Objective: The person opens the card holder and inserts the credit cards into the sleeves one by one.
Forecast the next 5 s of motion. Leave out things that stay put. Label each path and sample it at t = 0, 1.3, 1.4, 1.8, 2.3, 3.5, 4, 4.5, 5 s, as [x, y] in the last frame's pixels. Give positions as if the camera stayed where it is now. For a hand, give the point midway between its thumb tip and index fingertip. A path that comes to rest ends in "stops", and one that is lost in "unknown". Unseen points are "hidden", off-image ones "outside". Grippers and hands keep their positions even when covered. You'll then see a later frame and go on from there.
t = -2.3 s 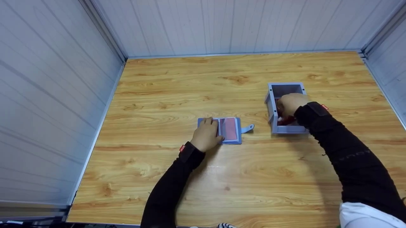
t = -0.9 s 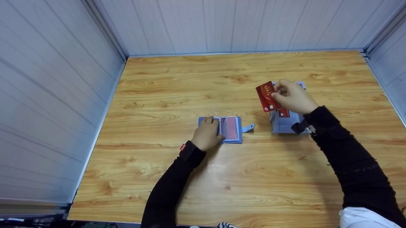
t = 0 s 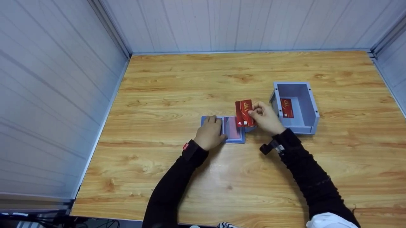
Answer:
red VIP card: hidden [247, 113] [247, 113] [247, 113] [248, 113] [235, 116] [232, 127] [231, 127] [225, 127]

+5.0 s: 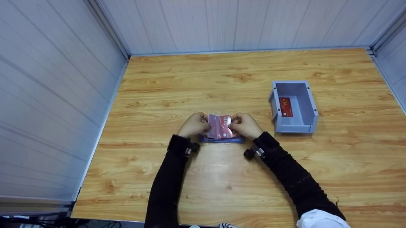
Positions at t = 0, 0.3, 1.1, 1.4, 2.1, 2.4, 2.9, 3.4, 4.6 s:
red VIP card: [224, 127] [223, 127] [222, 127] [221, 127] [218, 128] [218, 128] stops

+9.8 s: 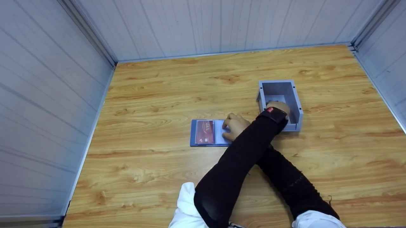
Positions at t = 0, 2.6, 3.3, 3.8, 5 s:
red VIP card: hidden [276, 91] [227, 101] [207, 113] [210, 123]
left hand: [281, 111] [266, 91] [221, 97] [201, 111] [204, 117]

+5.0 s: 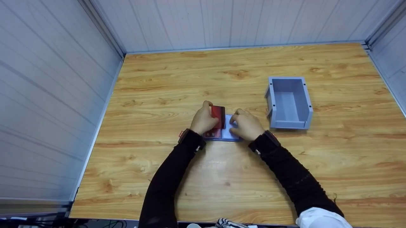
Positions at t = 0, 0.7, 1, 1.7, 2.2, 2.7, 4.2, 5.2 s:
red VIP card: [213, 133] [213, 133] [213, 133] [213, 133] [213, 133] [213, 133] [213, 133] [217, 126]
red VIP card: [218, 117] [219, 123] [219, 125] [221, 126] [225, 126] [227, 126] [229, 126] [231, 127]
left hand: [212, 111] [213, 116] [213, 118] [216, 119] [219, 120] [220, 122] [199, 112] [204, 115]

